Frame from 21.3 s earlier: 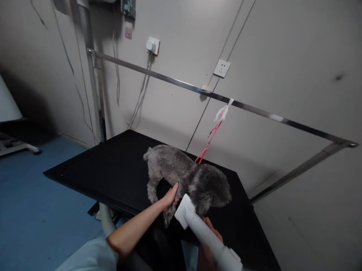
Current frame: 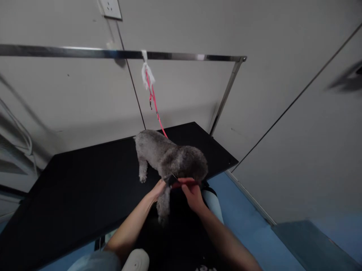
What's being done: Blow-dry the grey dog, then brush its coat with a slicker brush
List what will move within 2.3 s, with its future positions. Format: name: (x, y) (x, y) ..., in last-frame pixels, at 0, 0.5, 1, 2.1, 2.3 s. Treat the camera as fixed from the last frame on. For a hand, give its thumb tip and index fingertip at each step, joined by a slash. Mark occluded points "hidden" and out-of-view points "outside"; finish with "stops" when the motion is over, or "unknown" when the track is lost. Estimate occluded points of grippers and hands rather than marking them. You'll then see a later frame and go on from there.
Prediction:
red-handled slicker brush: (176, 181) (196, 188) (183, 174) (170, 192) (172, 195)
right hand: (184, 183)/(183, 179) (192, 188)/(189, 186) (183, 178)/(182, 178) (179, 184)/(177, 182) (178, 187)/(176, 186)

